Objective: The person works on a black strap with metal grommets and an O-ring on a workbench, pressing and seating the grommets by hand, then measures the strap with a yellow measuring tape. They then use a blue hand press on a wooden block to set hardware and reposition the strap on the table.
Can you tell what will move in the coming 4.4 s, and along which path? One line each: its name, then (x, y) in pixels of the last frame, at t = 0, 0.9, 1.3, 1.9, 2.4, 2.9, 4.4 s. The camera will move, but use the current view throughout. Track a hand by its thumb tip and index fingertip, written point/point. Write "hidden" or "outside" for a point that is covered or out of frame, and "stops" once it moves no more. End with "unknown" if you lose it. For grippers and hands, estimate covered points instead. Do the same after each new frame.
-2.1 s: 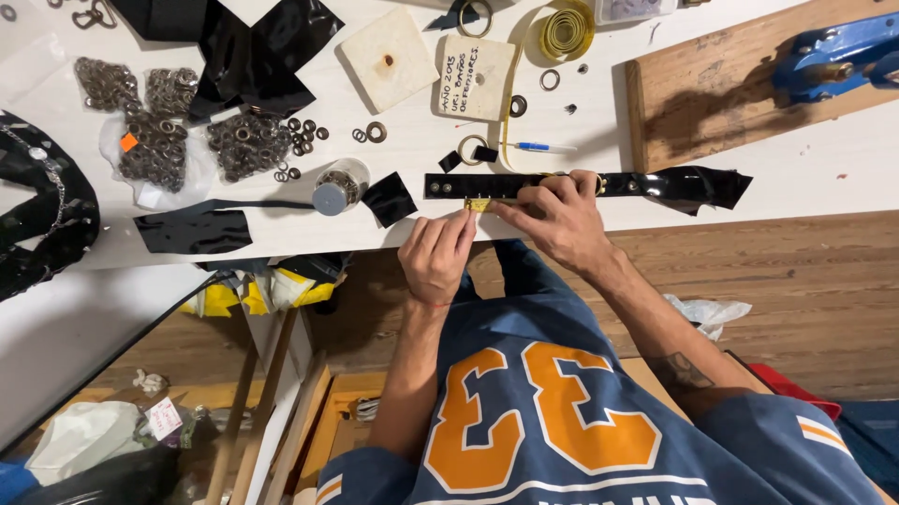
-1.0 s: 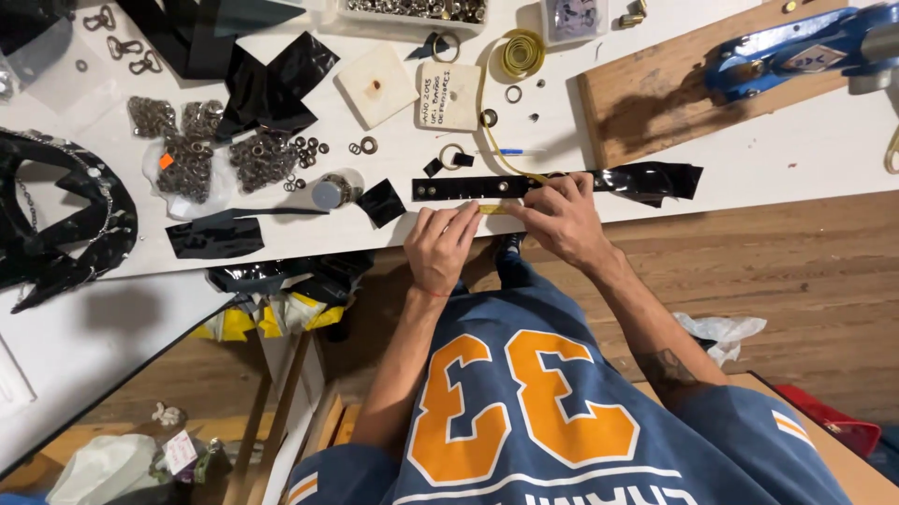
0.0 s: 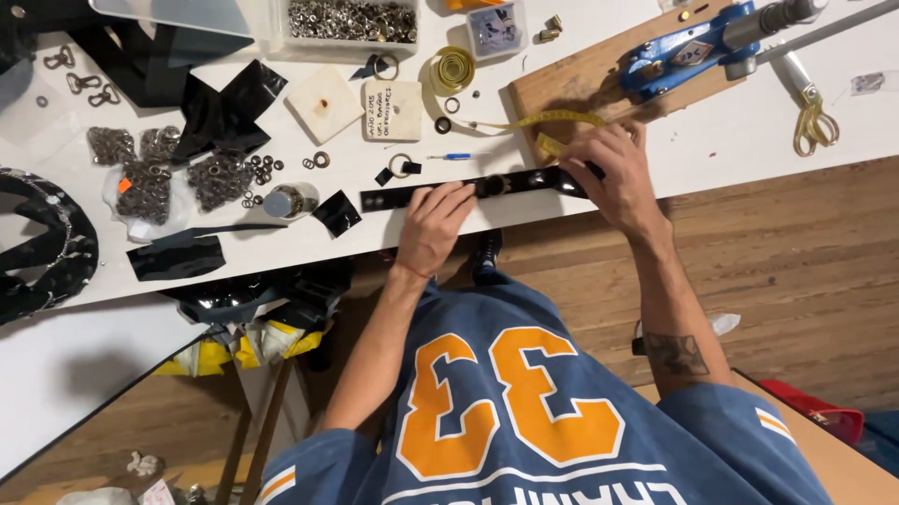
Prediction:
black strap with grommets and O-ring: (485, 187) (422, 206) (424, 204) (423, 214) (428, 202) stops
yellow measuring tape: (492, 126) (478, 139) (476, 140) (469, 148) (467, 142) (449, 140) (466, 140)
glossy black vinyl scrap: (573, 180) (514, 201) (514, 203) (529, 203) (567, 35) (540, 35) (540, 35)
left hand: (464, 213)/(471, 200) (473, 224)/(480, 208) (485, 219)/(492, 200) (488, 214)/(492, 197) (481, 201)/(498, 191) (488, 210)/(480, 199) (509, 242)/(507, 215)
right hand: (561, 165)/(566, 159) (524, 196)/(519, 179) (517, 190)/(515, 174) (552, 224)/(554, 211) (574, 98)/(590, 67) (537, 208)/(516, 193) (534, 214)/(525, 202)

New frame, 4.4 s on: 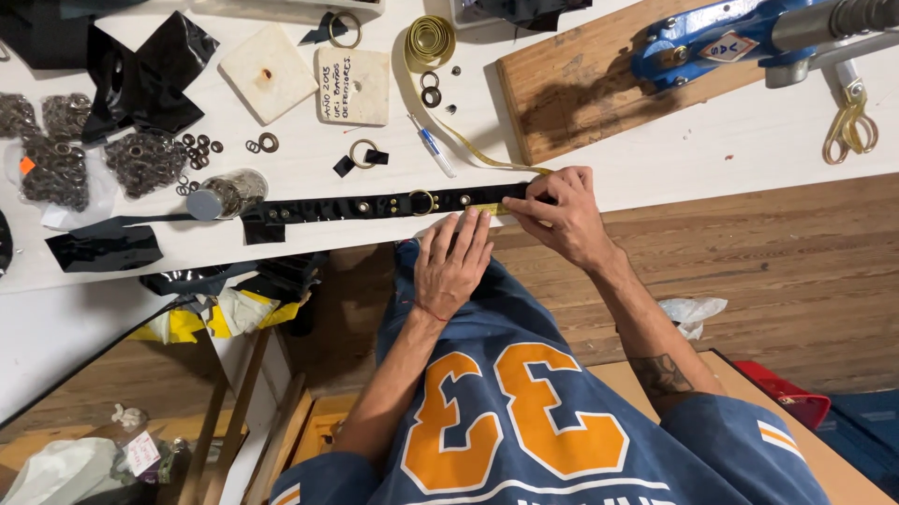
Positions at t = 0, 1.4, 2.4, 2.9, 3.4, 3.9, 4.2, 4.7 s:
yellow measuring tape: (442, 126) (442, 132) (446, 130) (445, 124) (460, 127) stops
left hand: (489, 243)/(487, 215) (482, 245)/(485, 213) (482, 245)/(485, 215) (477, 247)/(482, 222) (473, 245)/(483, 216) stops
right hand: (517, 215)/(507, 202) (683, 141)/(691, 126) (592, 163)/(596, 163) (506, 199)/(509, 190) (487, 205)/(488, 196) stops

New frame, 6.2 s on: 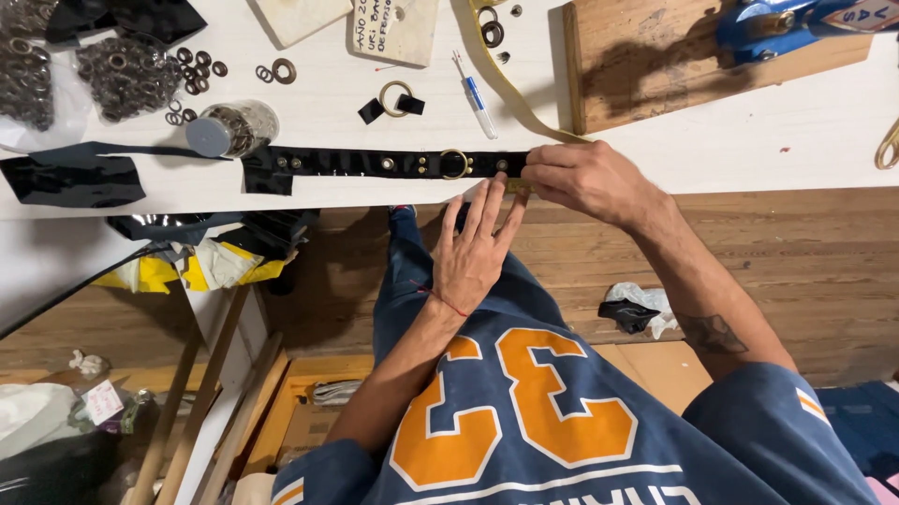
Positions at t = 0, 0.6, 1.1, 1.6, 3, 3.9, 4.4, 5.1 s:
right hand: (534, 187)/(528, 172) (549, 193)/(552, 182) (548, 191)/(552, 179) (548, 184)/(551, 173) (556, 183)/(557, 171) (548, 181)/(551, 171) (567, 182)/(568, 170) (565, 185)/(567, 172)

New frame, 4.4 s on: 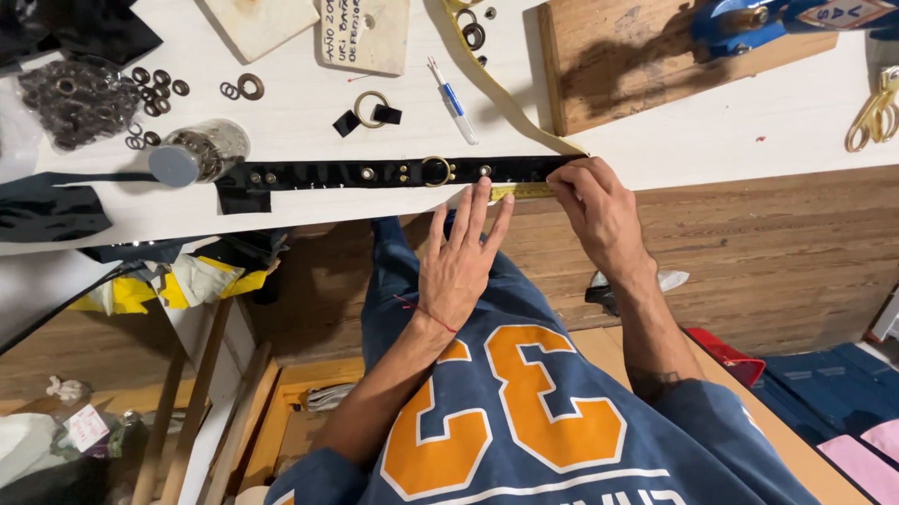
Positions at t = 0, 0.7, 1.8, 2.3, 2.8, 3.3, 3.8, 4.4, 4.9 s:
yellow measuring tape: (500, 104) (501, 102) (498, 101) (499, 99) outside outside stops
left hand: (483, 237)/(508, 196) (484, 236)/(508, 195) (483, 237)/(510, 197) (480, 242)/(507, 203) (466, 258)/(464, 224) (461, 251)/(444, 201) (451, 259)/(439, 207) (392, 274)/(385, 267) (389, 324)/(384, 320)
right hand: (556, 186)/(557, 175) (554, 189)/(556, 177) (565, 191)/(566, 180) (584, 209)/(582, 198) outside (644, 142)/(644, 138) (668, 154)/(675, 149) (806, 92)/(812, 86) (798, 186)/(777, 193)

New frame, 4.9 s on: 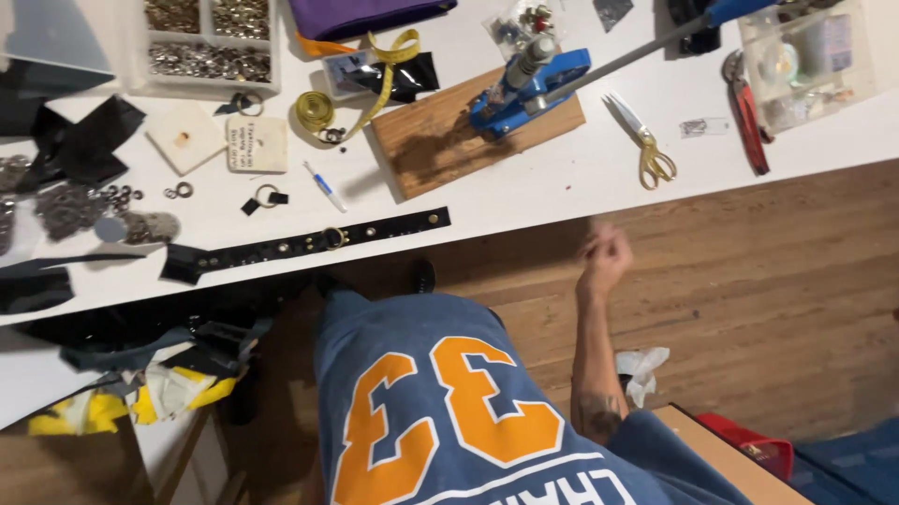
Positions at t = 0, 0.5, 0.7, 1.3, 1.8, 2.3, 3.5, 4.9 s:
left hand: (313, 397)/(310, 395) (330, 256)/(324, 249) (420, 154)/(411, 126) (416, 149)/(410, 116) (384, 181)/(379, 158) (377, 192)/(372, 172) (420, 195)/(410, 180) (385, 198)/(372, 181)
right hand: (597, 231)/(588, 239) (499, 202)/(510, 191) (463, 126)/(482, 109) (446, 121)/(447, 98) (444, 135)/(458, 124) (459, 116)/(476, 96) (462, 135)/(461, 121) (478, 135)/(472, 110)

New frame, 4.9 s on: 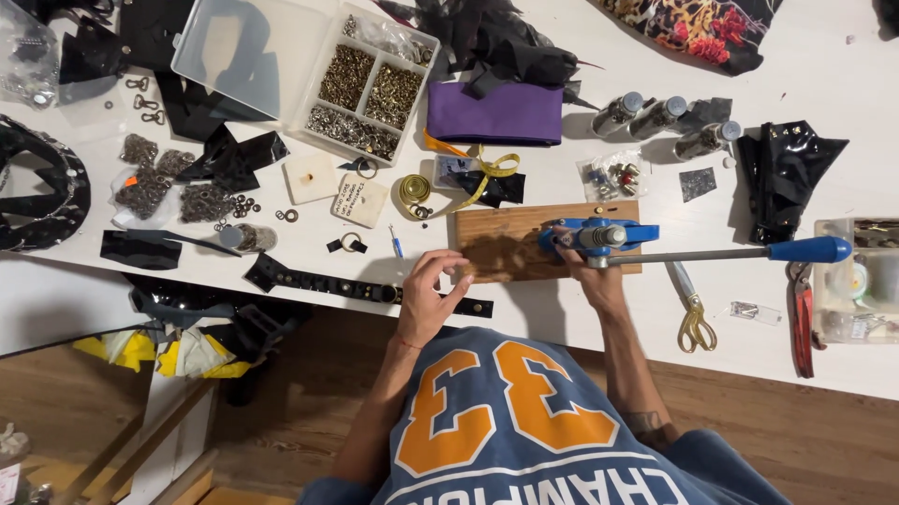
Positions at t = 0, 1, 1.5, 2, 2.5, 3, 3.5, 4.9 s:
left hand: (470, 279)/(466, 262) (546, 293)/(543, 277) (557, 312)/(554, 296) (559, 309)/(555, 293) (553, 308)/(549, 292) (530, 315)/(525, 300) (464, 230)/(464, 212) (444, 182)/(454, 148)
right hand: (560, 251)/(560, 230) (673, 235)/(683, 231) (669, 216)/(682, 193) (657, 218)/(671, 190) (654, 207)/(659, 191) (637, 194)/(640, 181) (647, 204)/(669, 181) (457, 186)/(469, 142)

